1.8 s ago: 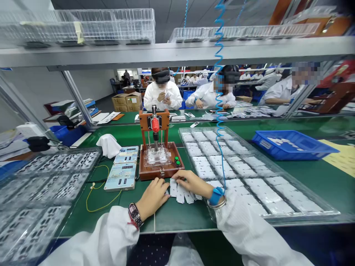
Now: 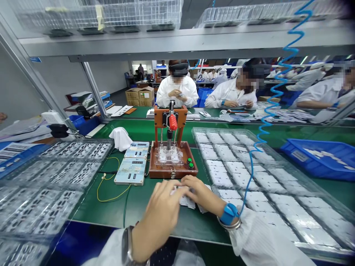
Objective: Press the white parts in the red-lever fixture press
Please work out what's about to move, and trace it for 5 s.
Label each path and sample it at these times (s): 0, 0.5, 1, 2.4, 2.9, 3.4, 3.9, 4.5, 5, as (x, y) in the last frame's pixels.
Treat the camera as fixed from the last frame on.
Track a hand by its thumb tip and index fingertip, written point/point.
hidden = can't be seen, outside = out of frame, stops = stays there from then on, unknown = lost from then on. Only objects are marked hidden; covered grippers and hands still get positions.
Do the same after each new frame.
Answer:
red-handled press lever: (172, 123) (172, 123) (172, 123) (172, 123) (172, 123) (172, 123) (172, 123) (176, 86) (170, 90)
bunch of white plastic parts: hidden hidden hidden (101, 151) (100, 150) (98, 149) (137, 180) (162, 196) (167, 198)
right hand: (182, 189)/(179, 190) (183, 187)/(179, 189) (183, 186)/(180, 189) (181, 210)/(173, 198) (182, 204)/(179, 192) (182, 194)/(180, 188) (185, 143)/(183, 128) (169, 77)/(169, 84) (190, 130)/(188, 133)

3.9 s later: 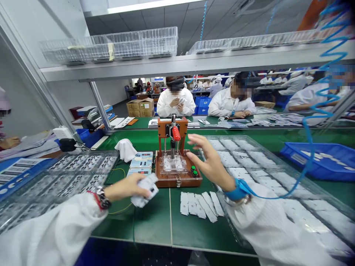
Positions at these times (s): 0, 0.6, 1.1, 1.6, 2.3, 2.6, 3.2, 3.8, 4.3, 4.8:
red-handled press lever: (176, 134) (178, 103) (172, 105) stops
bunch of white plastic parts: (145, 190) (170, 207) (175, 208) stops
white plastic part: (167, 164) (167, 164) (167, 164) (167, 164) hidden hidden (167, 160) (187, 171) (266, 171) (261, 161)
left hand: (151, 194)/(150, 187) (172, 210)/(170, 194) (173, 212)/(175, 200) (160, 189)/(163, 187) (165, 189)/(168, 189) (164, 190)/(168, 190) (164, 190)/(169, 191) (168, 175)/(174, 172) (184, 168)/(181, 160) (182, 166)/(179, 159)
right hand: (189, 153)/(186, 139) (172, 98)/(171, 102) (192, 139)/(190, 143) (175, 168)/(173, 165) (167, 168)/(161, 165) (165, 169)/(164, 163) (170, 166)/(167, 165) (199, 174)/(192, 174) (277, 168)/(277, 166) (267, 164)/(261, 163)

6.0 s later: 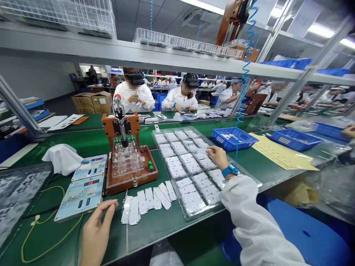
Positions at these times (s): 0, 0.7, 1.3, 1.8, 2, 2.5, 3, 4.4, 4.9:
red-handled press lever: (118, 98) (118, 98) (118, 98) (118, 98) (118, 98) (118, 98) (118, 98) (118, 98) (118, 118)
white plastic part: hidden hidden hidden hidden hidden (112, 198) (121, 165) stops
white plastic part: hidden hidden hidden hidden hidden (139, 180) (133, 162) stops
left hand: (116, 205)/(115, 203) (107, 217)/(105, 213) (107, 217)/(105, 213) (126, 208)/(130, 193) (119, 209)/(125, 199) (105, 208)/(104, 203) (116, 170)/(119, 167) (124, 169)/(128, 161) (96, 198)/(100, 173)
right hand: (206, 149)/(204, 149) (199, 151)/(201, 148) (197, 149)/(198, 150) (160, 182)/(156, 181) (132, 237)/(127, 206) (137, 192)/(135, 175) (133, 170)/(130, 164) (134, 102)/(131, 105) (107, 113)/(102, 114)

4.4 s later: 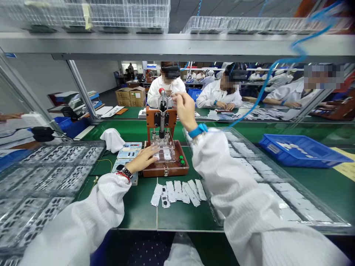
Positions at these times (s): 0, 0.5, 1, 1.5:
red-handled press lever: (162, 92) (165, 109) (166, 122) (170, 123)
left hand: (158, 158)/(161, 151) (134, 176)/(137, 157) (133, 173)/(136, 154) (129, 178)/(134, 157)
right hand: (177, 95)/(173, 98) (159, 104)/(154, 105) (173, 137)/(160, 126) (194, 154)/(189, 150)

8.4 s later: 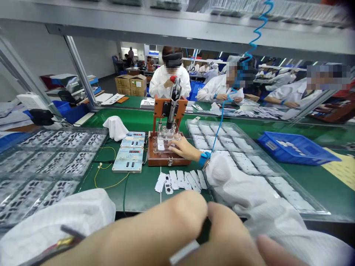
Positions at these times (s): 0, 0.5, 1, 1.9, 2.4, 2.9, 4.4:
white plastic part: (161, 144) (159, 146) (168, 144) hidden hidden hidden hidden
white plastic part: (160, 182) (160, 182) (161, 184) (159, 186) (159, 186) (161, 185) (161, 144)
white plastic part: (168, 185) (168, 185) (168, 185) (168, 185) (168, 185) (168, 185) (173, 145)
right hand: (169, 148)/(168, 147) (159, 150)/(156, 145) (164, 151)/(164, 143) unknown

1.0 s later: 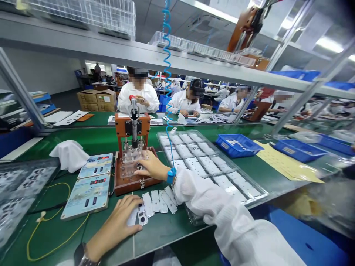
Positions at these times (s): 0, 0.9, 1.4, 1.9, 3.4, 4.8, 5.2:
white plastic part: (133, 215) (131, 218) (131, 218) (132, 217) (129, 166) stops
white plastic part: (142, 214) (142, 214) (142, 214) (142, 214) (142, 164) stops
left hand: (138, 225)/(144, 205) (137, 226)/(140, 206) (134, 230)/(140, 205) (130, 227)/(137, 206) (131, 171)/(132, 160) (132, 172)/(133, 163) (132, 172)/(133, 164)

